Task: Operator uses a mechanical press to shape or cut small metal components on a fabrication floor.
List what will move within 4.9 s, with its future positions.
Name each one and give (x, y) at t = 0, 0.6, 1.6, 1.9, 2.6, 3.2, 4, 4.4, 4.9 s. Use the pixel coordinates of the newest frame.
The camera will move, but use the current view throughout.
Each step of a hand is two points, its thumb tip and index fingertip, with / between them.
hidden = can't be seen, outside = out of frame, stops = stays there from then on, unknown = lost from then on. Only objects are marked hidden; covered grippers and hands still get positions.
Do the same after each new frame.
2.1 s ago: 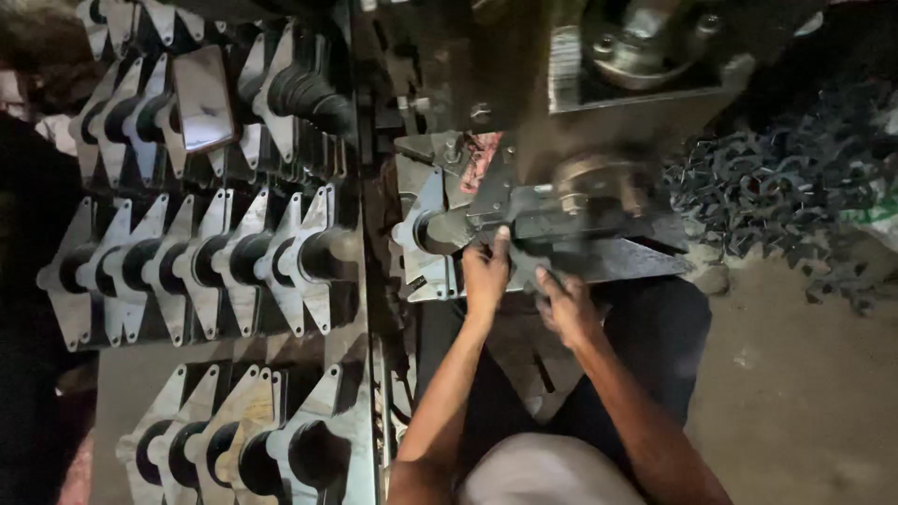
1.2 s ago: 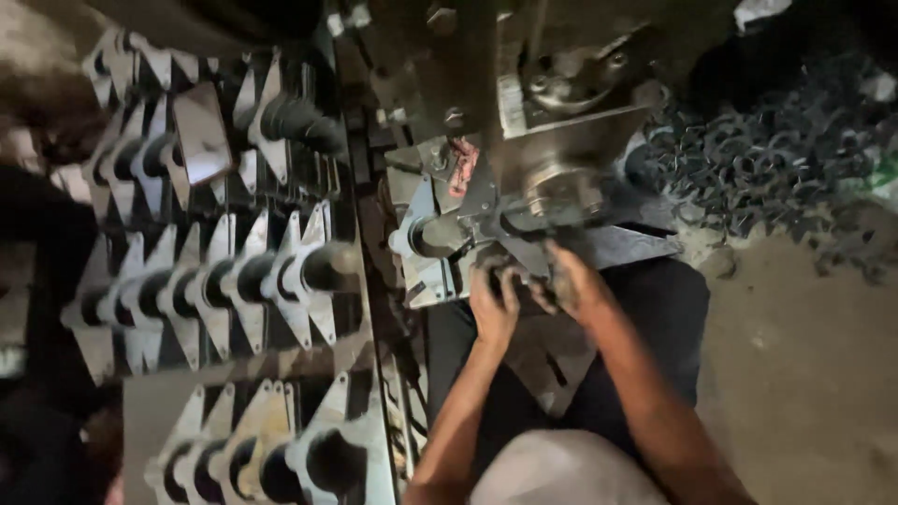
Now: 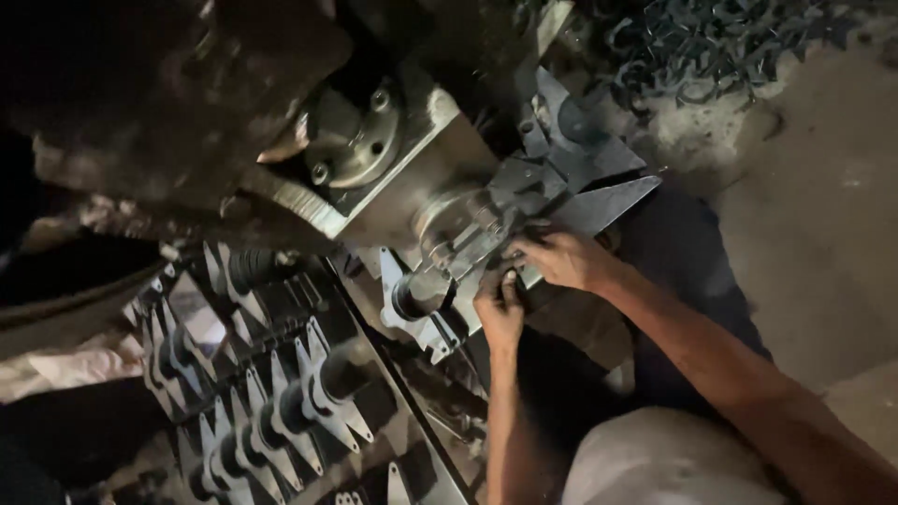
grey metal bracket plate with half-round notch: (494, 241) (486, 238) (482, 224) (497, 220) (491, 217) (502, 224) (483, 291) (474, 260) (476, 271)
left hand: (509, 272)/(513, 263) (508, 272)/(510, 264) (474, 260)/(446, 261) (477, 262)/(467, 262) (474, 257)/(468, 255) (478, 264)/(470, 264) (462, 294)/(460, 306) (474, 272)/(493, 284) (507, 309)/(484, 302)
right hand: (530, 256)/(514, 241) (526, 264)/(500, 249) (532, 257)/(527, 225) (543, 231)/(531, 211) (536, 212)/(529, 197) (534, 221)/(543, 201) (538, 278)/(558, 303) (515, 270)/(522, 285) (530, 247)/(519, 270)

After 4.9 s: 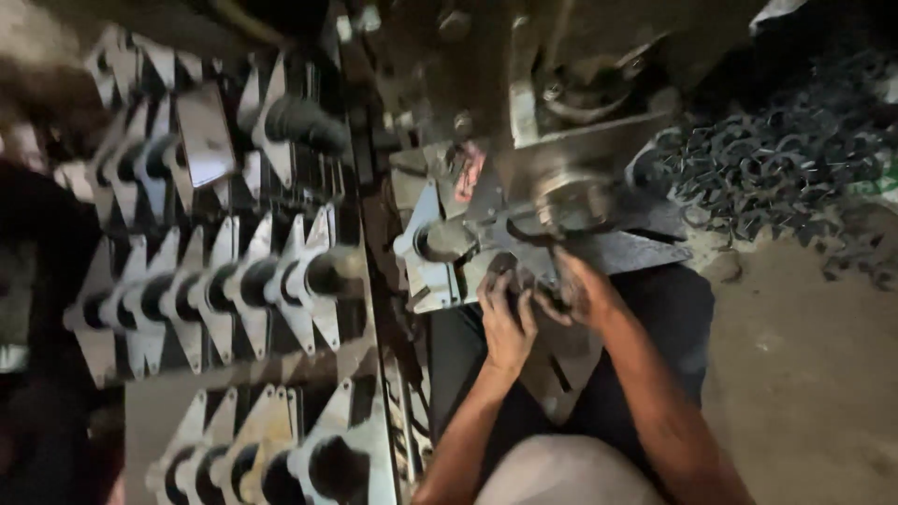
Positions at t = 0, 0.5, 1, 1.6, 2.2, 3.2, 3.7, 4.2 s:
grey metal bracket plate with half-round notch: (508, 244) (522, 240) (543, 233) (536, 225) (531, 228) (587, 222) (565, 231) (544, 240)
left hand: (522, 289)/(507, 272) (499, 231)/(501, 229) (526, 255)/(529, 244) (540, 262)/(542, 252) (541, 261)/(536, 256) (564, 308)/(566, 298) (557, 336)/(554, 322) (572, 324)/(568, 309)
right hand: (563, 248)/(542, 263) (578, 255)/(563, 258) (559, 272)/(559, 250) (560, 263)/(554, 244) (552, 260)/(550, 243) (575, 249)/(605, 210) unknown

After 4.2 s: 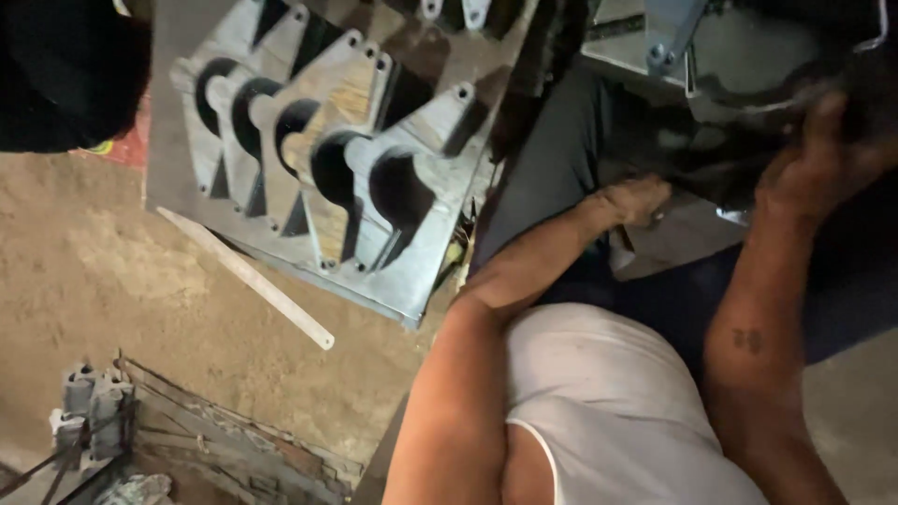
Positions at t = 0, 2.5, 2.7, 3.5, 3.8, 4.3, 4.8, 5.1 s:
grey metal bracket plate with half-round notch: (769, 101) hidden (786, 137) (826, 171) (808, 169) (854, 153) (870, 42) outside
left hand: (655, 215)/(661, 197) (627, 246)/(626, 234) (660, 234)/(659, 223) (662, 190)/(659, 184) (732, 68)/(737, 53) (740, 157)/(769, 116) (762, 77)/(789, 18) (771, 49)/outside

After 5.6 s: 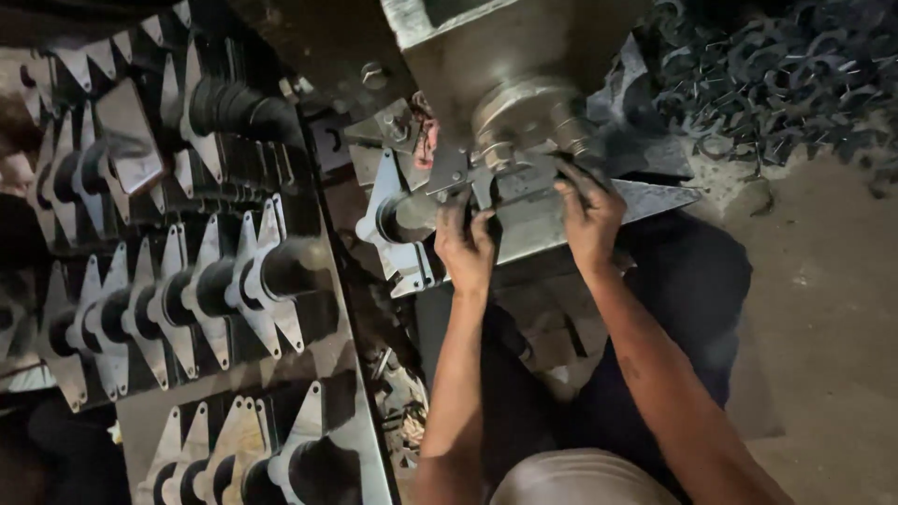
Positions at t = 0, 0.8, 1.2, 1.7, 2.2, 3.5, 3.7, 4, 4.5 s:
grey metal bracket plate with half-round notch: (372, 227) (372, 227) (372, 227) (372, 227) (386, 208) (464, 201) (467, 202) (466, 201) (475, 196)
left hand: (476, 215)/(466, 194) (481, 208)/(466, 187) (481, 206)/(466, 190) (415, 229)/(368, 212) (363, 216)/(364, 219) (486, 245)/(483, 236) (486, 248)/(483, 237) (490, 246)/(488, 237) (490, 241)/(480, 231)
right hand: (556, 183)/(560, 164) (559, 180)/(564, 161) (557, 175)/(564, 163) (547, 187)/(561, 183) (638, 165)/(647, 171) (510, 214)/(506, 226) (508, 215)/(504, 227) (508, 214)/(503, 228) (500, 196)/(492, 203)

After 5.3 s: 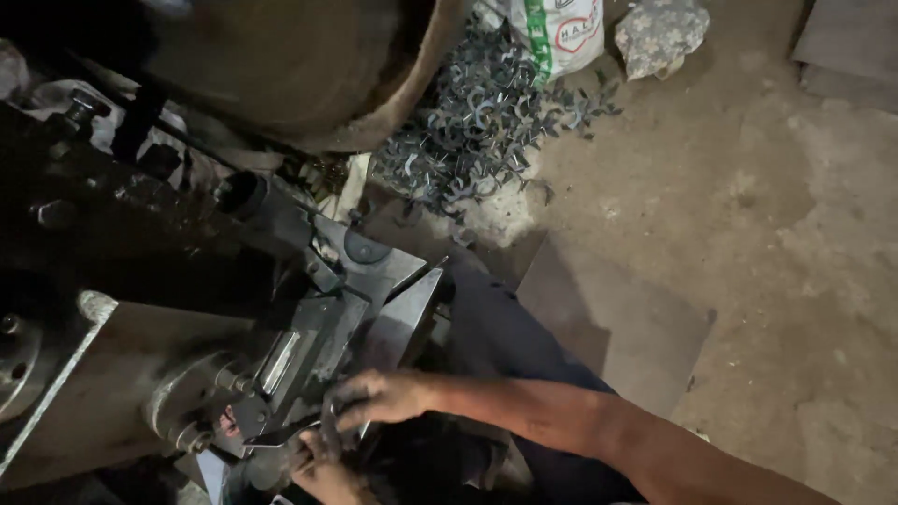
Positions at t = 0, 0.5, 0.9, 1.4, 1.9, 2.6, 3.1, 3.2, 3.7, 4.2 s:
grey metal bracket plate with half-round notch: (328, 418) (312, 386) (316, 385) (322, 399) (317, 388) (298, 402) (296, 359) (299, 360) (298, 359) (315, 368)
left hand: (316, 426)/(315, 427) (349, 414)/(344, 405) (350, 415)/(344, 410) (351, 432)/(344, 431) (359, 442)/(330, 436) (317, 435)/(284, 445) (315, 409)/(299, 418) (317, 404)/(305, 411) (311, 406)/(295, 413) (312, 406)/(297, 413)
right hand: (340, 421)/(325, 408) (366, 388)/(340, 385) (363, 384)/(340, 378) (364, 407)/(332, 399) (334, 408)/(302, 367) (361, 397)/(323, 375) (351, 345)/(336, 334) (346, 340)/(329, 328) (350, 335)/(334, 324) (346, 338)/(346, 322)

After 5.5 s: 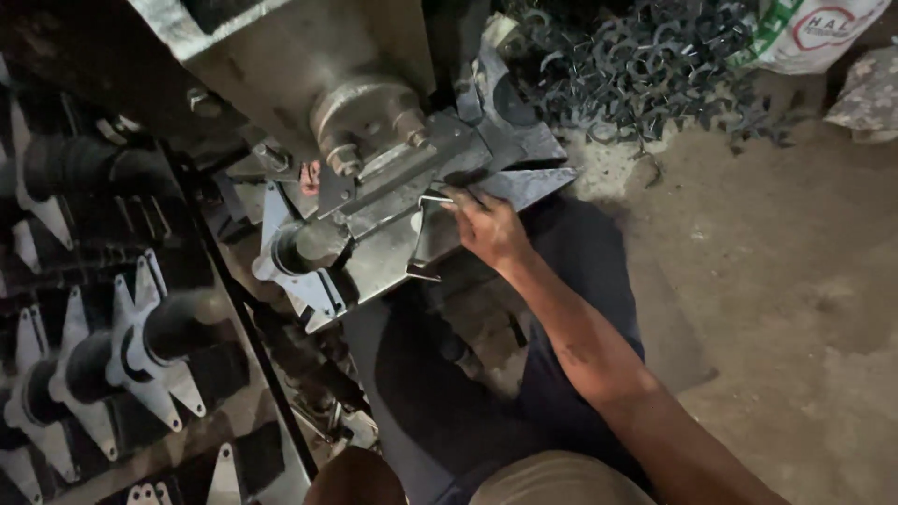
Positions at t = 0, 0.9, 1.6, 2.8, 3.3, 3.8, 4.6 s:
grey metal bracket plate with half-round notch: (420, 233) (419, 225) (415, 222) (420, 234) (438, 217) (429, 225) (502, 216)
right hand: (454, 207)/(447, 187) (461, 198)/(448, 180) (456, 193)/(444, 176) (463, 201)/(451, 187) (483, 189)/(469, 168) (472, 195)/(458, 177) (541, 186)/(543, 183)

